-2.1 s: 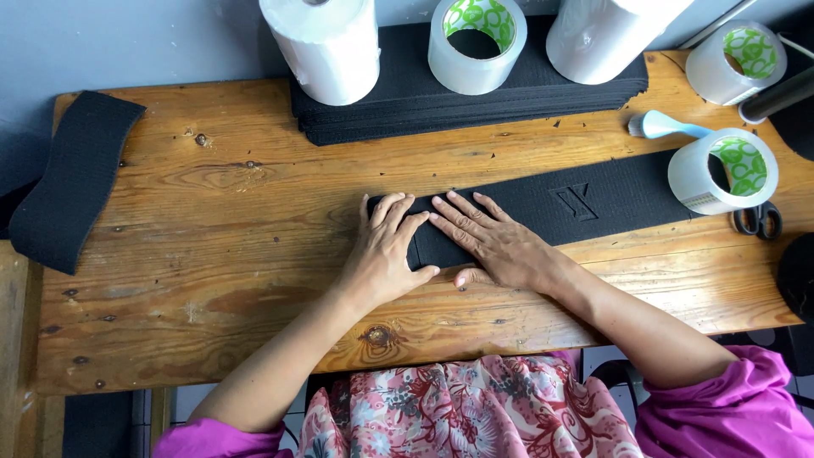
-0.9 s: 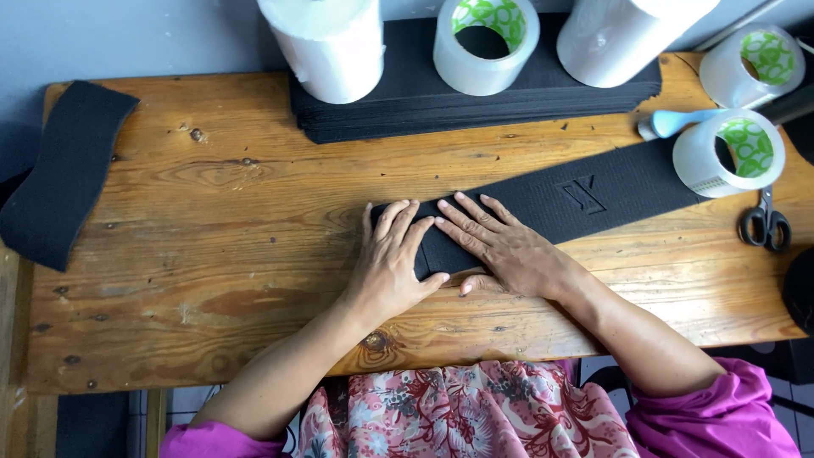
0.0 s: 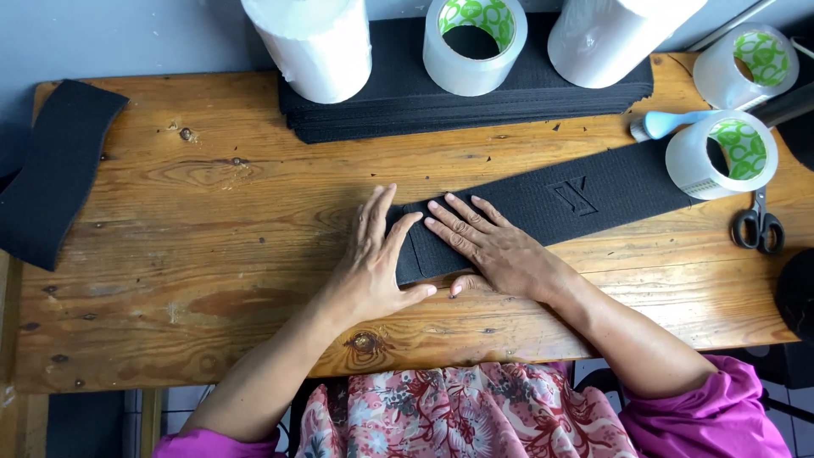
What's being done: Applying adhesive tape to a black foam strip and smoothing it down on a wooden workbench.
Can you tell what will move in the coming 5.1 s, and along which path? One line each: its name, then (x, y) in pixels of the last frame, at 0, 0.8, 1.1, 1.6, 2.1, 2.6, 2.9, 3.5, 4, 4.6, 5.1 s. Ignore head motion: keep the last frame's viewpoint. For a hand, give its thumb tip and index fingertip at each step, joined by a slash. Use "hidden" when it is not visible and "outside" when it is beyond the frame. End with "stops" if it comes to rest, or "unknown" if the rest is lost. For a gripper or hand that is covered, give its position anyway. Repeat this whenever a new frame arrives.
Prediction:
left hand: (428, 290)/(417, 216) (417, 290)/(412, 230) (422, 284)/(416, 234) (424, 281)/(414, 234) (424, 280)/(414, 234) (423, 280)/(414, 236) (425, 279)/(415, 236) (423, 283)/(413, 230) (406, 315)/(408, 208) (411, 311)/(408, 211) (421, 272)/(408, 219)
right hand: (451, 299)/(428, 223) (452, 301)/(427, 223) (451, 301)/(427, 224) (451, 302)/(428, 223) (450, 302)/(427, 223) (443, 295)/(421, 225) (440, 302)/(418, 225) (438, 301)/(411, 233) stops

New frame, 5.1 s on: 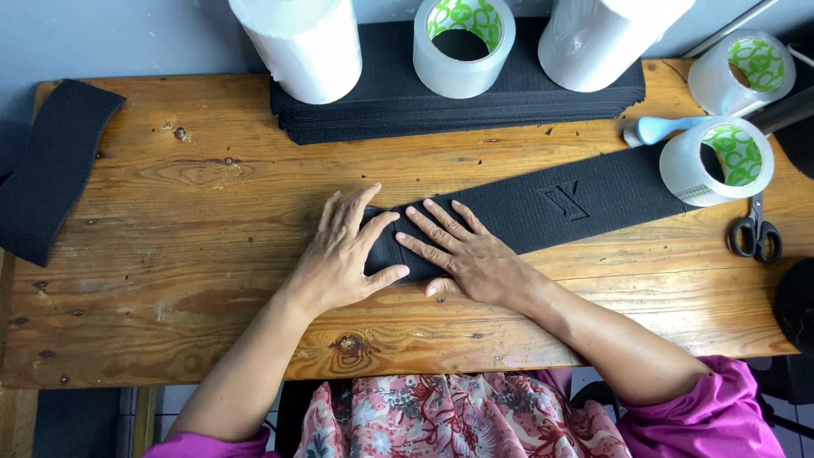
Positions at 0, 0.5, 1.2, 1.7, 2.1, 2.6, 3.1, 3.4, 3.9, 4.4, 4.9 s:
left hand: (406, 273)/(395, 220) (396, 263)/(394, 222) (397, 261)/(394, 218) (415, 289)/(407, 203) (415, 286)/(415, 203) (413, 282)/(414, 207) (412, 283)/(404, 222) (413, 282)/(405, 223) (413, 282)/(405, 223) (412, 283)/(405, 223) (389, 249)/(370, 183)

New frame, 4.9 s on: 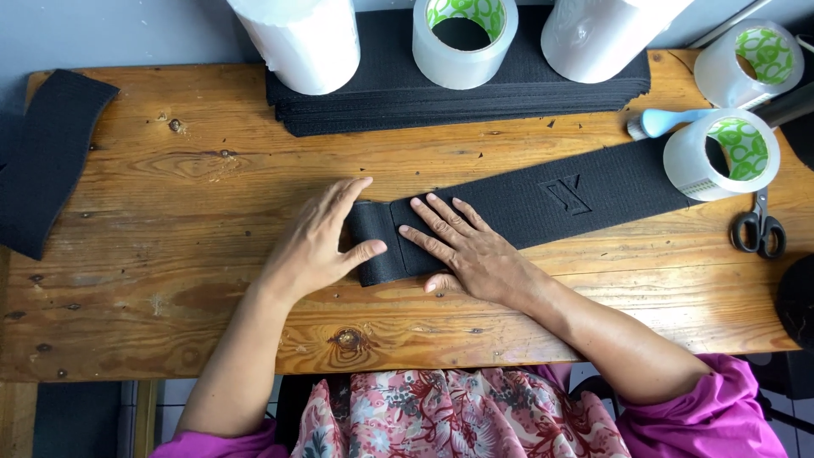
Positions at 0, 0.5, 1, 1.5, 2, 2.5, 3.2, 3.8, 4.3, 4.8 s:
left hand: (389, 244)/(369, 176) (399, 267)/(397, 211) (410, 280)/(401, 233) (390, 243)/(385, 205) (395, 266)/(388, 211) (378, 300)/(384, 209) (382, 221)/(381, 203) (388, 210)/(375, 204) (389, 208)/(391, 199) (393, 211)/(395, 199)
right hand: (424, 295)/(404, 228) (423, 283)/(404, 229) (424, 274)/(404, 230) (423, 276)/(403, 230) (423, 277)/(403, 229) (422, 275)/(402, 229) stops

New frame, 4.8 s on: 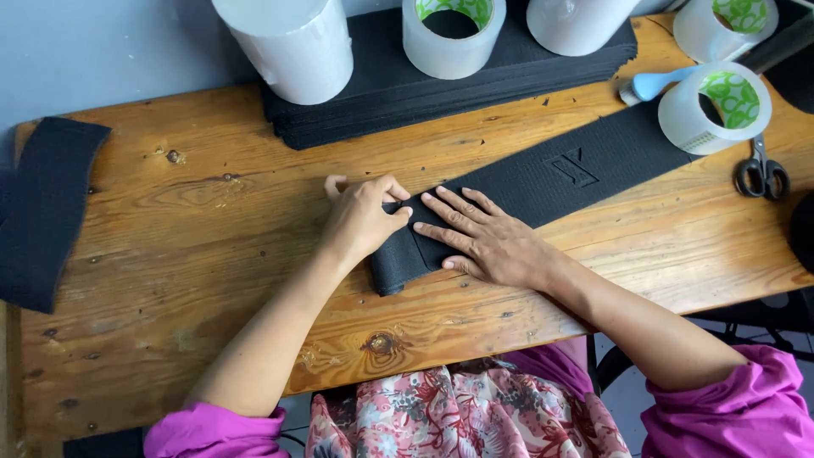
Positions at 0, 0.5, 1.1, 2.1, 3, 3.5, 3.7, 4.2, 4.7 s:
left hand: (406, 210)/(407, 198) (408, 213)/(418, 208) (406, 214)/(414, 208) (408, 214)/(421, 195) (407, 214)/(422, 195) (422, 224)/(426, 198) (423, 223)/(426, 198) (423, 226)/(428, 200) (412, 219)/(419, 194)
right hand: (442, 266)/(418, 228) (462, 271)/(424, 211) (477, 260)/(428, 208) (536, 234)/(486, 179) (561, 201)/(545, 161) (559, 202)/(549, 163) (544, 250)/(562, 195) (542, 261)/(568, 211) (552, 253)/(558, 211)

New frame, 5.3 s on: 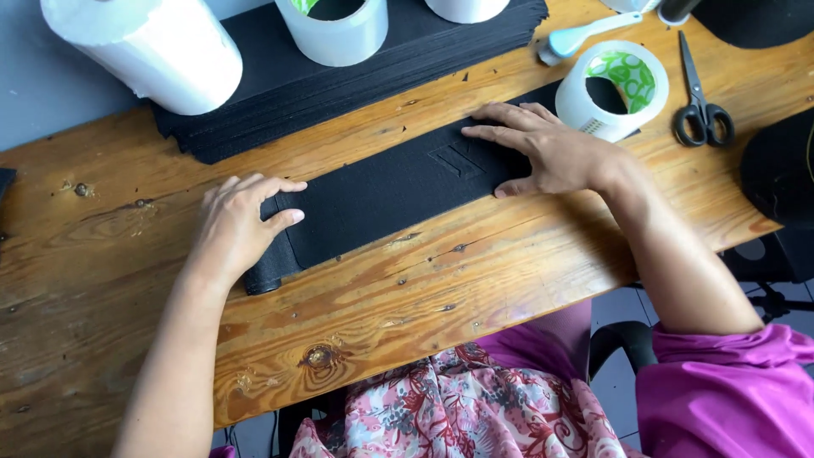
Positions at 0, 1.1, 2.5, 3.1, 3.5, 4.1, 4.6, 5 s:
black strip with embossed logo: (426, 176) (417, 176) (408, 178) (411, 178) (401, 177) stops
left hand: (301, 214)/(304, 189) (294, 207)/(297, 189) (286, 209)/(287, 189) (287, 210)/(288, 190) (279, 210)/(281, 189) (274, 205)/(275, 185) stops
right hand: (497, 196)/(465, 133) (496, 204)/(461, 135) (441, 224)/(395, 156) (377, 236)/(329, 185) (457, 205)/(409, 131) (461, 204)/(413, 136) (464, 201)/(418, 138) (470, 199)/(426, 127)

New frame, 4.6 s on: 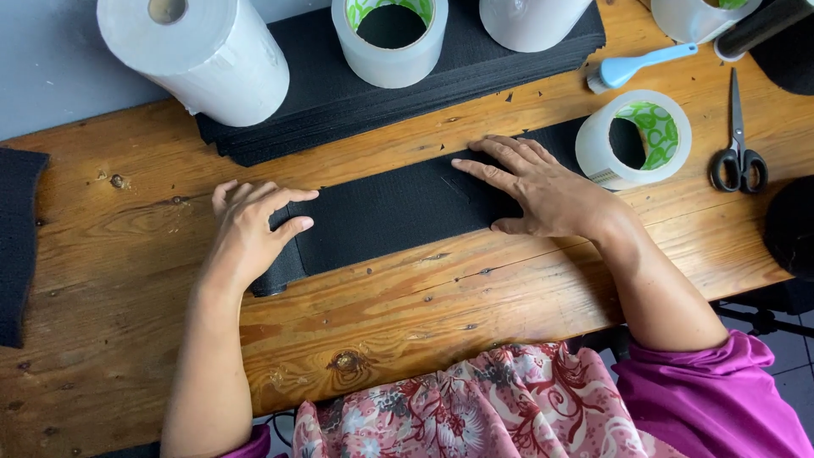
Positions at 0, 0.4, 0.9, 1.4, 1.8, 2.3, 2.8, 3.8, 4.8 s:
black strip with embossed logo: (432, 202) (434, 201) (436, 204) (441, 201) (440, 202) (447, 205) (455, 203) (449, 208) (447, 210)
clear tape roll with green core: (632, 140) (632, 140) (632, 140) (632, 145) (631, 144) (636, 148) (647, 150) (642, 155) (642, 155)
left hand: (313, 219)/(313, 198) (314, 219)/(314, 196) (315, 223)/(316, 198) (316, 224)/(318, 199) (318, 224)/(319, 201) (323, 224)/(327, 197) (331, 227)/(334, 197) (328, 221)/(330, 203) (327, 224)/(329, 203)
right hand: (495, 229)/(457, 164) (501, 228)/(465, 154) (567, 183)/(552, 102) (609, 149)/(605, 94) (610, 149)/(607, 98) (622, 155)/(617, 101) (631, 154)/(623, 102) (467, 241)/(449, 161) (457, 259)/(419, 179)

